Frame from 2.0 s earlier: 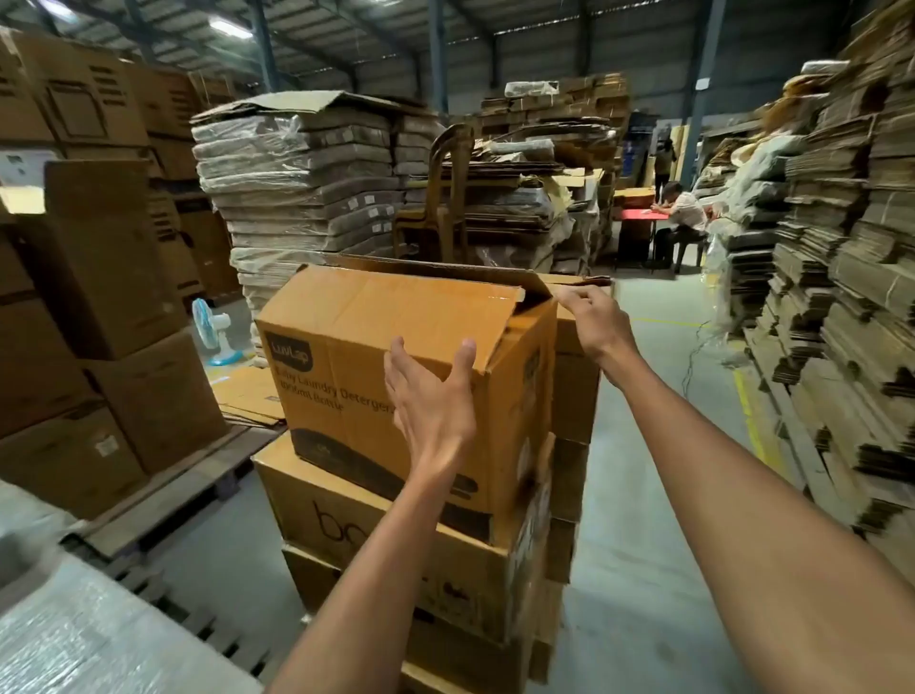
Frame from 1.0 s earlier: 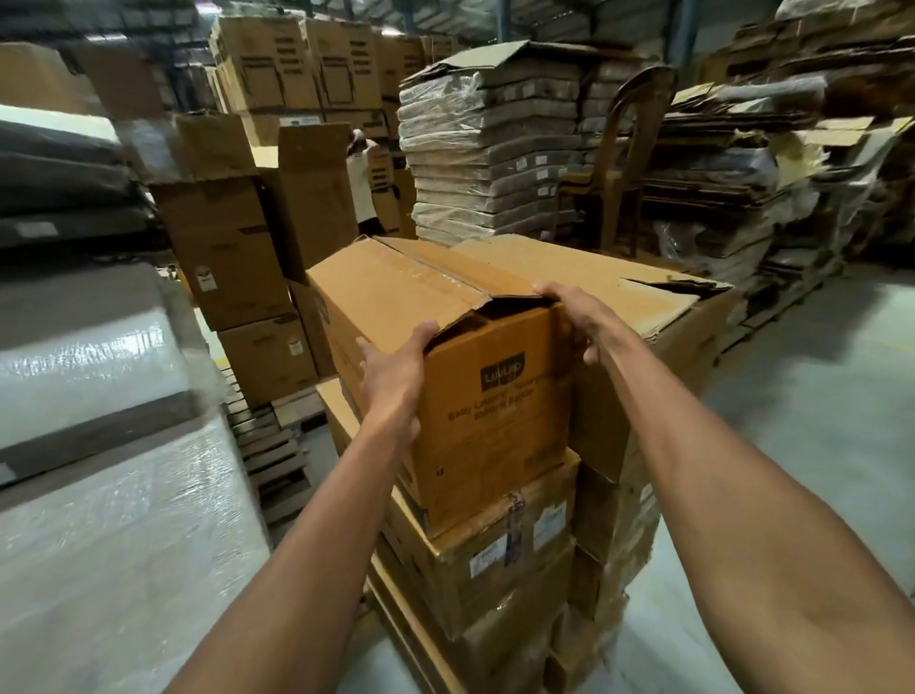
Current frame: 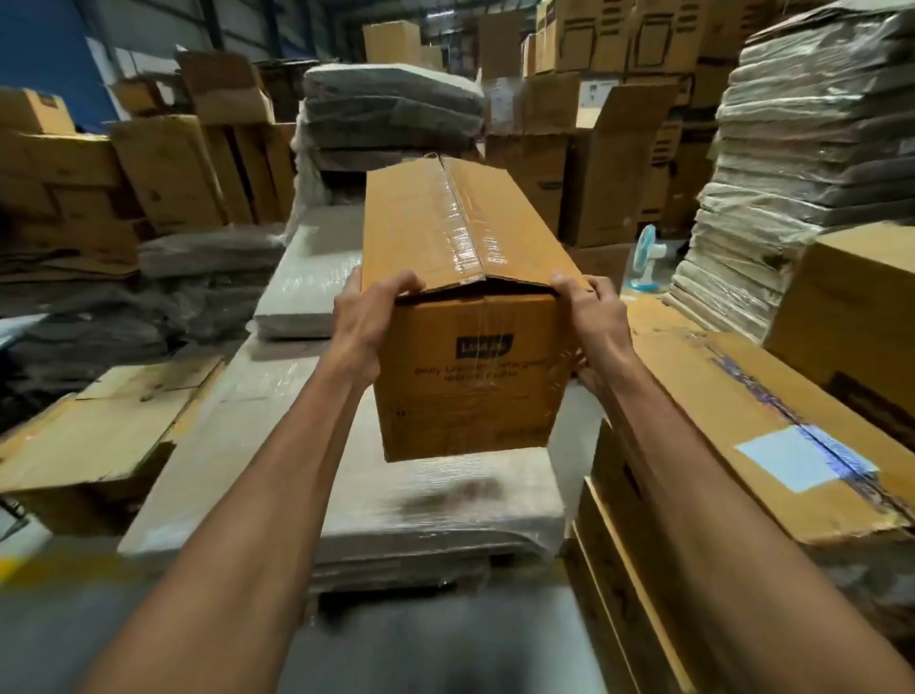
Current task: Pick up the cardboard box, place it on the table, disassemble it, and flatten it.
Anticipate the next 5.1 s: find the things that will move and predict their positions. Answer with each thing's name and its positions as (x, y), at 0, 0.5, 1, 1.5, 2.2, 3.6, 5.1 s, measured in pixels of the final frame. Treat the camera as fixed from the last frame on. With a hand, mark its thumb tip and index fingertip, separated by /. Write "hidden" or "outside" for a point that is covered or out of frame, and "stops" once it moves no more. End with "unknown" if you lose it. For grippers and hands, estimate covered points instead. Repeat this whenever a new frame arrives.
orange LuvLap cardboard box: (467, 301) (342, 339) (345, 354) (348, 348) (350, 330) (360, 350) (367, 368)
left hand: (419, 275)/(398, 268) (273, 324)/(269, 317) (289, 350)/(278, 344) (343, 369)/(330, 324) (345, 284)/(344, 249) (351, 407)/(359, 411) (349, 351)/(352, 335)
right hand: (563, 267)/(573, 276) (390, 321)/(410, 326) (385, 347)/(398, 351) (385, 429)/(375, 427) (348, 372)/(362, 384) (322, 317)/(306, 277) (336, 350)/(351, 335)

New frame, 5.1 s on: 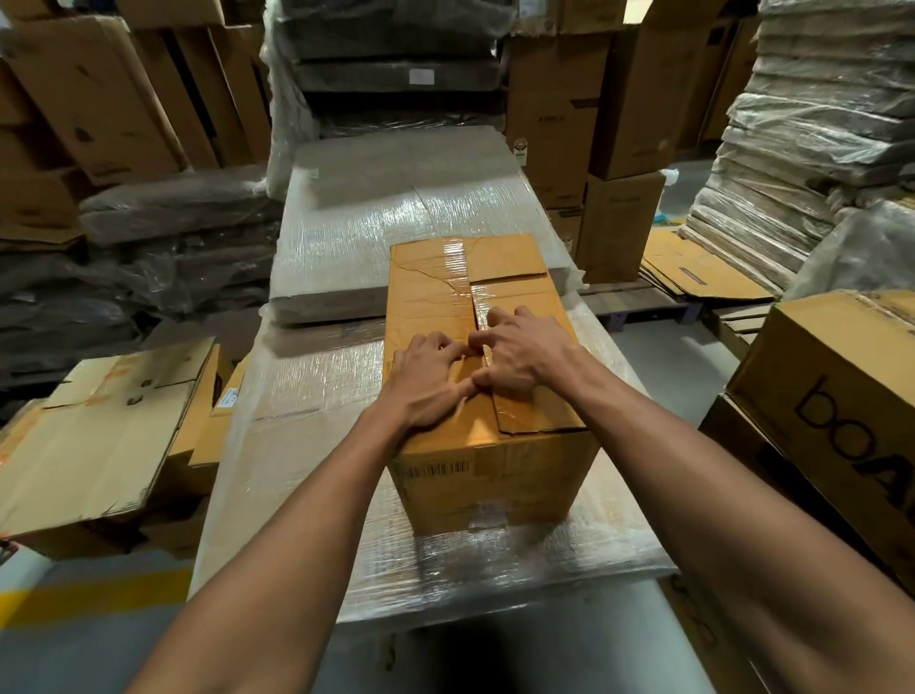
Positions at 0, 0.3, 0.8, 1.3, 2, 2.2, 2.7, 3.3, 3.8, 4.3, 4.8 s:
orange LuvLap cardboard box: (486, 384) (489, 382) (502, 381) (508, 375) (481, 408) (476, 393) (486, 383) (490, 392) (554, 398) (533, 374) (536, 393)
left hand: (489, 375)/(473, 344) (494, 396)/(474, 351) (511, 367)/(509, 361) (559, 398)/(562, 387) (524, 505)/(508, 447) (510, 480)/(496, 457) (491, 402)/(453, 344) (390, 421)/(380, 383) (512, 461)/(509, 440) (469, 434)/(470, 401) (494, 433)/(475, 393)
right hand: (467, 374)/(472, 344) (473, 354)/(476, 344) (510, 348)/(520, 348) (514, 304)/(513, 305) (497, 432)/(500, 384) (512, 464)/(504, 401) (528, 454)/(514, 409) (520, 453)/(512, 412) (457, 415)/(470, 401) (587, 423)/(548, 405) (501, 452)/(516, 425)

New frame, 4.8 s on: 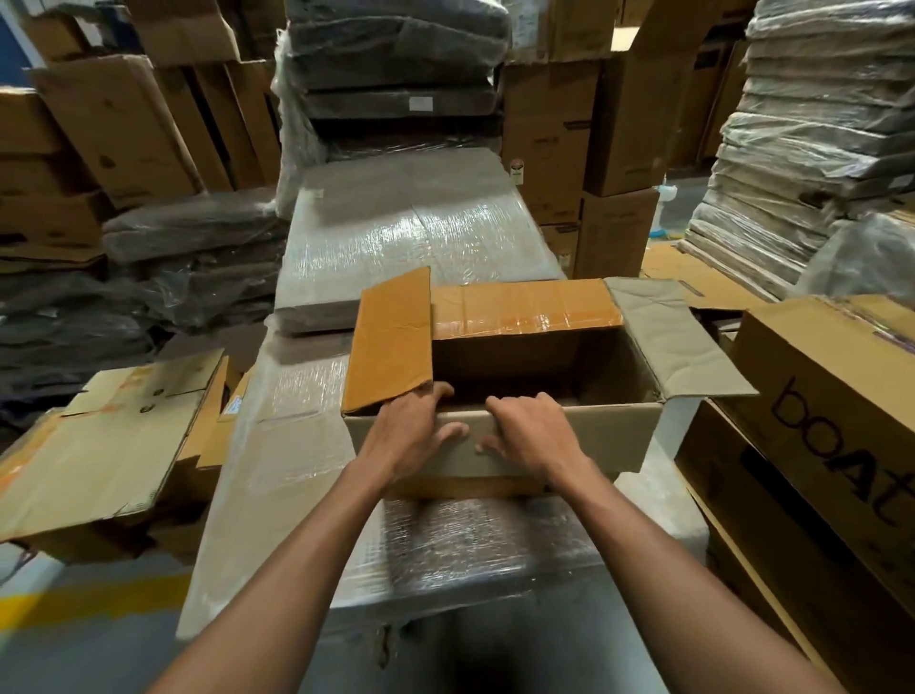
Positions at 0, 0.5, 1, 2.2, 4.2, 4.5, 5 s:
orange LuvLap cardboard box: (508, 386) (498, 385) (504, 397) (506, 444) (479, 393) (478, 385) (473, 387)
left hand: (468, 422)/(452, 387) (377, 374)/(332, 331) (353, 401)/(333, 361) (349, 425)/(328, 379) (400, 473)/(357, 457) (388, 447)/(347, 407) (380, 408)/(353, 399)
right hand: (475, 441)/(490, 417) (471, 445)/(492, 424) (473, 456)/(504, 440) (472, 334)/(464, 290) (609, 441)/(624, 423) (603, 387)/(615, 377) (588, 375)/(586, 382)

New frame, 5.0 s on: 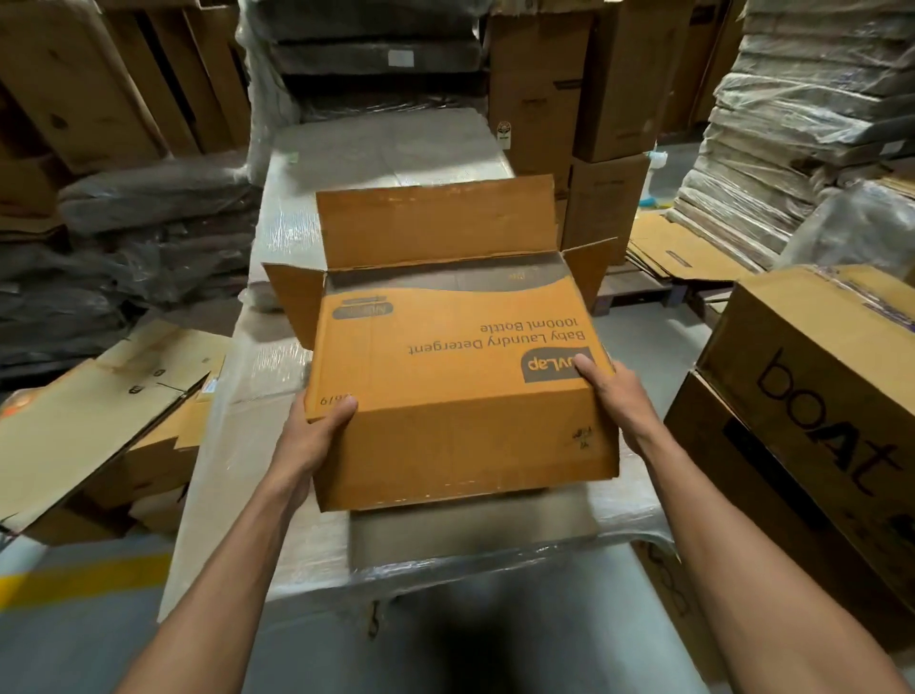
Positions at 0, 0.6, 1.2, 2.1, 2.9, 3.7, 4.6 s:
orange LuvLap cardboard box: (457, 365) (456, 374) (458, 342) (459, 383) (453, 330) (447, 308) (459, 286)
left hand: (359, 390)/(331, 380) (376, 435)/(340, 420) (351, 295)/(285, 297) (416, 393)/(292, 372) (419, 378)/(326, 312) (404, 330)/(331, 278) (394, 309)/(327, 282)
right hand: (577, 351)/(575, 359) (564, 405)/(580, 388) (578, 272)/(604, 274) (565, 326)/(608, 330) (482, 261)/(518, 201) (498, 313)/(522, 319) (625, 284)/(613, 248)

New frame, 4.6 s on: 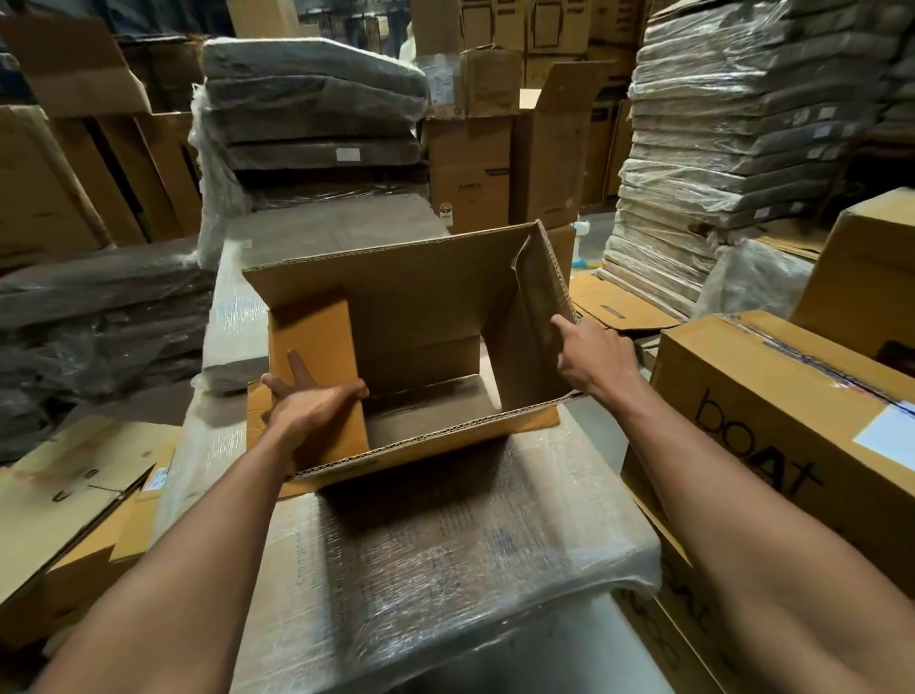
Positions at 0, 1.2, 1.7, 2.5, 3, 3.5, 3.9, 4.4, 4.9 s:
orange LuvLap cardboard box: (422, 358) (424, 352) (434, 414) (436, 383) (426, 332) (433, 412) (465, 475) (424, 436) (392, 461)
left hand: (362, 383)/(294, 363) (312, 387)/(320, 386) (415, 421)/(411, 437) (393, 464)/(387, 475) (347, 261)/(352, 278) (318, 355)/(320, 361) (334, 508)/(344, 512) (439, 519)/(437, 506) (288, 577)/(273, 575)
right hand: (568, 344)/(553, 314) (470, 374)/(475, 407) (436, 336)/(456, 367) (470, 295)/(481, 292) (479, 464)/(481, 473) (536, 489)/(544, 502) (534, 510)/(554, 535) (449, 484)/(466, 490) (496, 484)/(492, 489)

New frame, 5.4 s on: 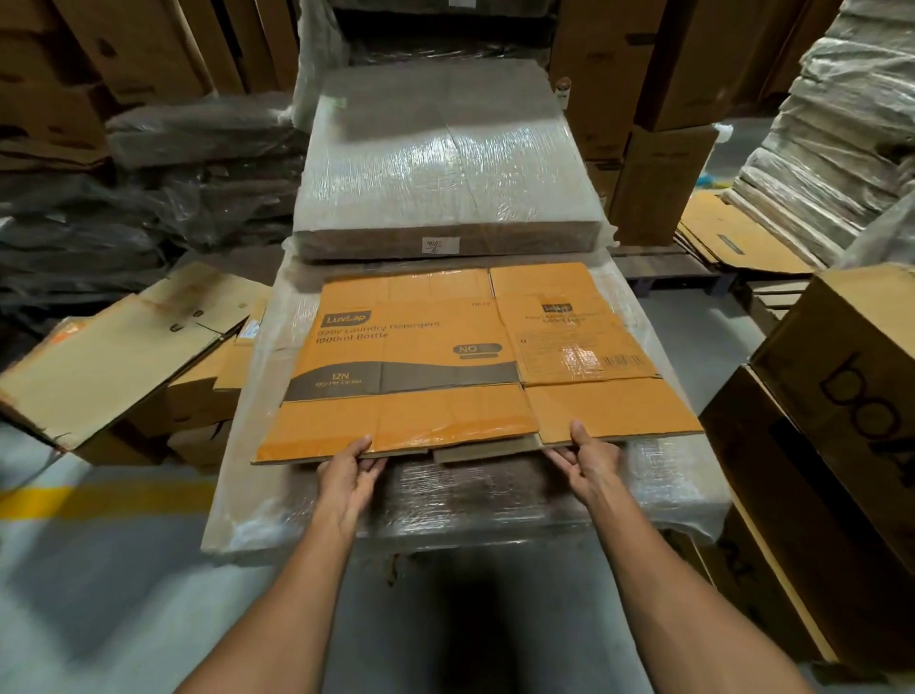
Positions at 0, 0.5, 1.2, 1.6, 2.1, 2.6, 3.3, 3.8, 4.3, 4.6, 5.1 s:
orange LuvLap cardboard box: (465, 365) (464, 378) (442, 365) stops
brown boAt box with white label and blue tape: (851, 386) (851, 386) (851, 386) (851, 386) outside outside outside outside (617, 337) (562, 339) (528, 352)
left hand: (377, 444)/(367, 439) (383, 478)/(390, 484) (640, 427)/(642, 428) outside outside outside outside outside (625, 372)/(534, 361) (536, 377)/(463, 367) (502, 442)/(442, 417)
right hand: (566, 429)/(567, 434) (563, 469)/(555, 467) (719, 433)/(711, 418) outside outside outside outside outside (847, 361)/(868, 356) (733, 363)/(758, 349) (675, 485)/(664, 483)

